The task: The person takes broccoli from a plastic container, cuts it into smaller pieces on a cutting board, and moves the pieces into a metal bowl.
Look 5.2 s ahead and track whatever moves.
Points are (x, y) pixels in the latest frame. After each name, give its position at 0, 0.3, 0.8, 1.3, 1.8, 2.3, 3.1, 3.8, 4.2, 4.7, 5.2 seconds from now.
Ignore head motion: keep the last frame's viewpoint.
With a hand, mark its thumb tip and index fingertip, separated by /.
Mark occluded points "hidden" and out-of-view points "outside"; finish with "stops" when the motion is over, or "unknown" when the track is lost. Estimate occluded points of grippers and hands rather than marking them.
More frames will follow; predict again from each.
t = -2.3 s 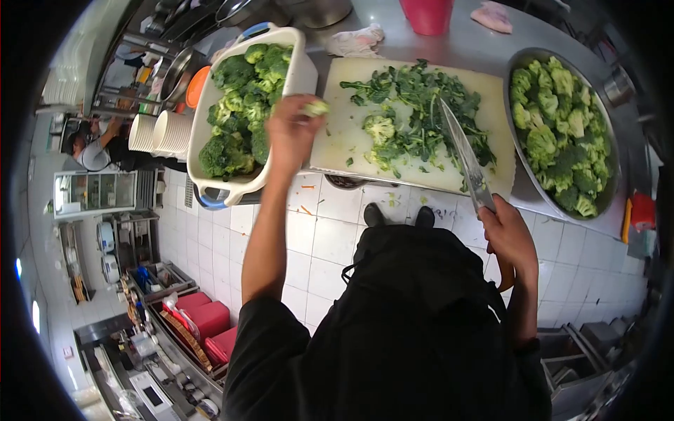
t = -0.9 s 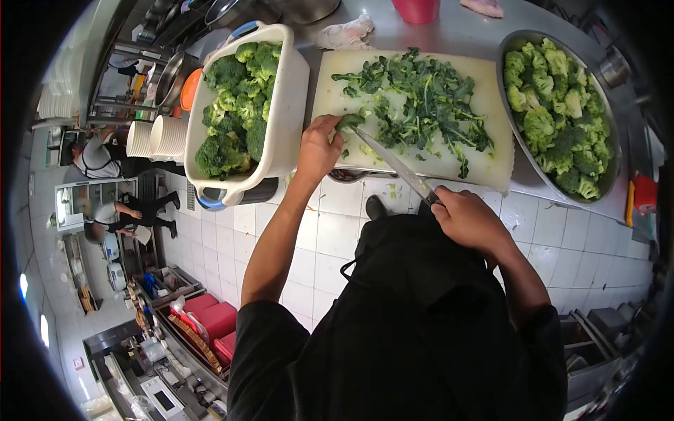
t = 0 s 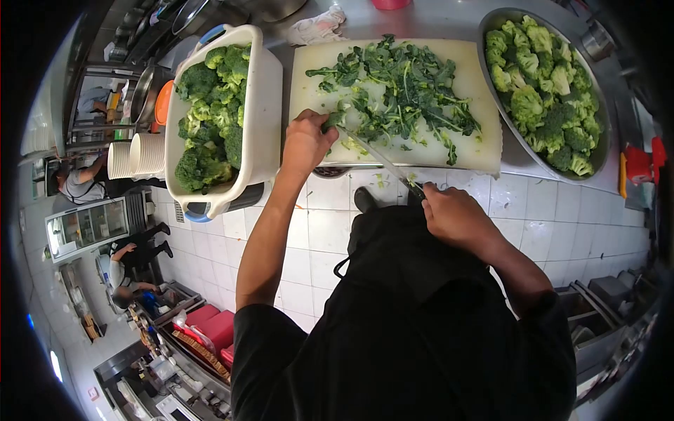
chef's knife with yellow handle: (400, 175) (395, 172) (431, 171) (437, 160) (415, 146) (358, 159) (362, 168) (409, 149) (410, 142) (378, 109) (351, 91)
broccoli head with stalk: (197, 81) (197, 81) (197, 81) (197, 81) (197, 81) (205, 78) (153, 81) (342, 111) (356, 104) (346, 100) (335, 97)
broccoli floret with pale stem: (335, 119) (336, 119) (353, 112) (345, 107) (224, 105) hidden hidden hidden hidden hidden hidden
left hand: (332, 131)/(327, 117) (332, 129)/(329, 117) (347, 128)/(353, 95) (357, 124)/(349, 106) (244, 109)/(235, 89) (190, 98)/(194, 65) (144, 106)/(131, 73) (342, 97)/(352, 73) (350, 128)/(332, 101) (333, 108)/(324, 87) (323, 108)/(317, 89)
right hand: (427, 203)/(432, 201) (414, 193)/(419, 188) (460, 207)/(466, 207) (456, 191)/(460, 194) (430, 179)/(437, 184) (364, 192)/(371, 197) (367, 206)/(377, 213) (416, 182)/(421, 188) (415, 171)/(423, 173) (381, 134)/(390, 133) (360, 122)/(367, 119)

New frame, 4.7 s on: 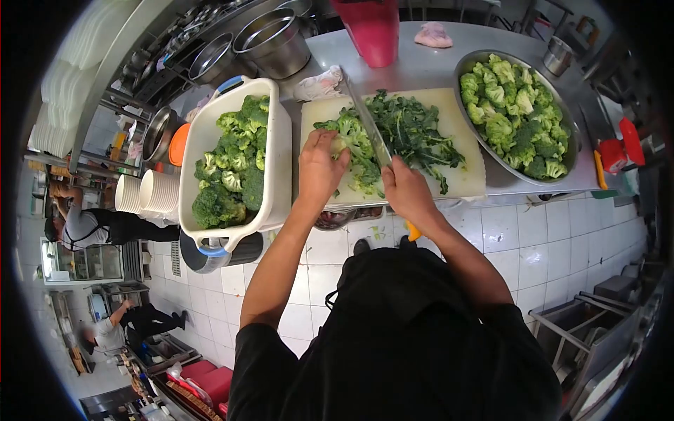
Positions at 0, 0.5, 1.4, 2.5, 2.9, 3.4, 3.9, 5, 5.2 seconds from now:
chef's knife with yellow handle: (380, 149) (357, 137) (359, 133) (353, 130) (380, 119) (350, 130) (363, 125) (340, 113) (340, 127)
broccoli head with stalk: (353, 145) (342, 143) (340, 132) (335, 138) (341, 139) (331, 137) (343, 139) (329, 137) (324, 137)
left hand: (345, 150)/(336, 132) (336, 150)/(330, 135) (332, 145)/(328, 129) (333, 160)/(329, 137) (331, 151)/(325, 135) (329, 145)/(319, 133) (330, 166)/(336, 151) stops
right hand: (385, 170)/(392, 169) (366, 162)/(371, 160) (367, 160)/(373, 153) (360, 156)/(366, 152) (382, 147)/(388, 144) (354, 154)/(360, 150) (371, 153)/(378, 151) (349, 142)/(357, 142) (351, 152)/(358, 147)

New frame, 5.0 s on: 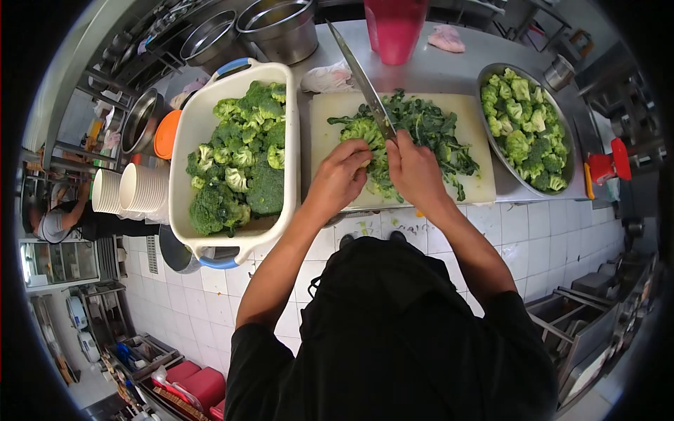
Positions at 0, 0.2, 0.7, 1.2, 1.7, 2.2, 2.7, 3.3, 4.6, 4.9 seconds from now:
chef's knife with yellow handle: (379, 114) (371, 128) (400, 117) (378, 130) (405, 125) (370, 137) (402, 136) (372, 144) (393, 135) (378, 144)
broccoli head with stalk: (362, 138) (357, 138) (367, 141) (361, 139) (365, 140) (358, 143) (364, 147) (360, 153) (361, 148) (362, 157)
left hand: (362, 170)/(370, 156) (360, 170)/(370, 156) (357, 160)/(354, 139) (361, 157)/(356, 137) (349, 163)/(355, 144) (348, 169)/(358, 150) (348, 165)/(342, 151) (349, 175)/(355, 158) (347, 154)/(334, 155) (349, 153)/(340, 165)
right hand: (388, 147)/(394, 147) (383, 156)/(388, 151) (402, 150)/(408, 149) (382, 156)/(388, 157) (409, 158)/(414, 154) (380, 159)/(386, 155) (409, 162)/(414, 159) (382, 168)/(387, 165) (398, 163)/(403, 160) (384, 170)/(390, 170)

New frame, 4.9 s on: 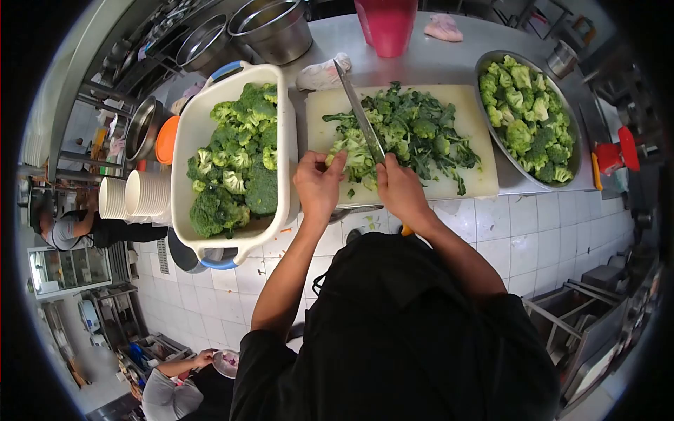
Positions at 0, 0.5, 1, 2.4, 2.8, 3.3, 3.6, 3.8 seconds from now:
chef's knife with yellow handle: (372, 140) (368, 136) (367, 134) (367, 133) (370, 133) (364, 140) (374, 124) (369, 119)
broccoli head with stalk: (355, 155) (354, 155) (353, 151) (351, 152) (350, 145) (346, 148) (350, 140) (348, 137)
left hand: (341, 151)/(333, 163) (343, 150)/(334, 163) (343, 148)/(332, 159) (349, 162)/(339, 151) (349, 162)/(332, 147) (349, 161)/(332, 147) (345, 149)/(336, 159) (340, 145)/(332, 155)

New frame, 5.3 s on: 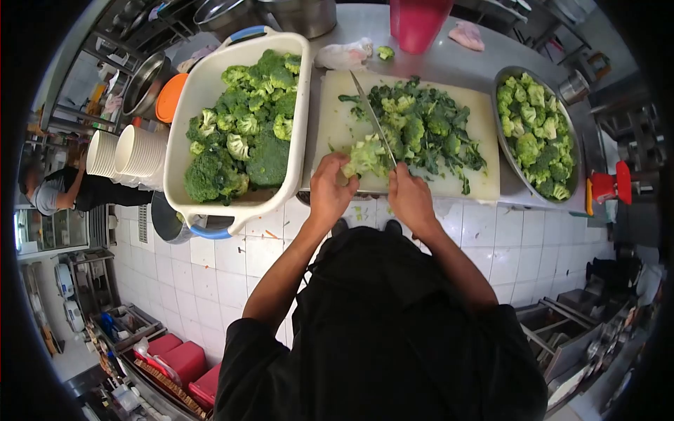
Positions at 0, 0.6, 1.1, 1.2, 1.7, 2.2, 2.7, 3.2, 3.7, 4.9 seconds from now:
chef's knife with yellow handle: (384, 145) (384, 145) (375, 137) (372, 134) (395, 118) (439, 132) (492, 160) (493, 173) (474, 186) (466, 191)
broccoli head with stalk: (365, 158) (366, 158) (361, 154) (354, 159) (239, 253) hidden hidden hidden hidden hidden
small broccoli floret: hidden hidden hidden hidden hidden hidden hidden (419, 105) (363, 120) hidden
left hand: (352, 173)/(347, 157) (353, 177)/(345, 161) (351, 178)/(342, 161) (347, 183)/(335, 168) (237, 267)/(240, 263) (178, 216)/(170, 186) (494, 316)/(509, 316) (410, 110)/(422, 103) (357, 106)/(357, 109) (362, 99)/(348, 67)
right hand: (390, 175)/(398, 174) (397, 174)/(400, 169) (388, 161)/(391, 158) (386, 160)/(391, 159) (395, 136)/(396, 141) (435, 145)/(434, 149) (487, 171)/(483, 180) (492, 193)/(488, 200) (489, 213)/(489, 214) (478, 221)/(479, 227)

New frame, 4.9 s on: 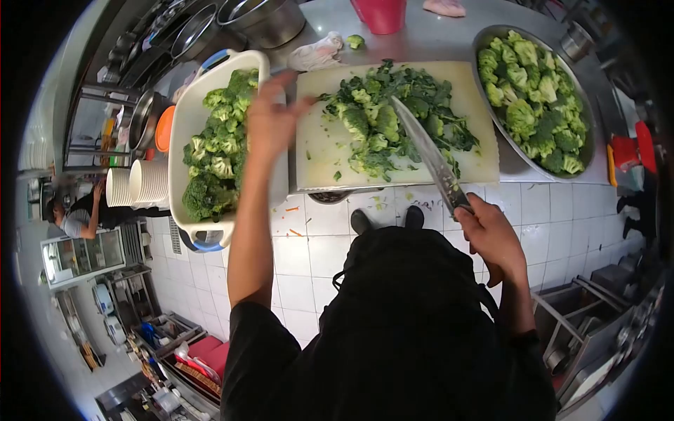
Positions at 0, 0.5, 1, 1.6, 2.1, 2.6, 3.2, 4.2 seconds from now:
chef's knife with yellow handle: (444, 179) (456, 185) (408, 191) (416, 195) (408, 197) (399, 195) (393, 166) (394, 188)
large broccoli floret: (355, 121) (325, 122) (328, 130) (331, 123) (335, 130) (340, 134) (331, 128) (337, 128)
left hand: (310, 104)/(292, 75) (330, 126)/(322, 114) (323, 143)/(318, 134) (332, 112)/(320, 120) (334, 141)/(324, 125) (335, 147)/(329, 129) (324, 139)/(326, 122) (329, 144)/(328, 124)
right hand: (459, 212)/(465, 218) (470, 215)/(473, 218) (427, 211)/(435, 212) (435, 218)/(440, 218) (425, 216)/(428, 215) (413, 215)/(419, 213) (413, 192)/(410, 181) (405, 205)/(412, 202)

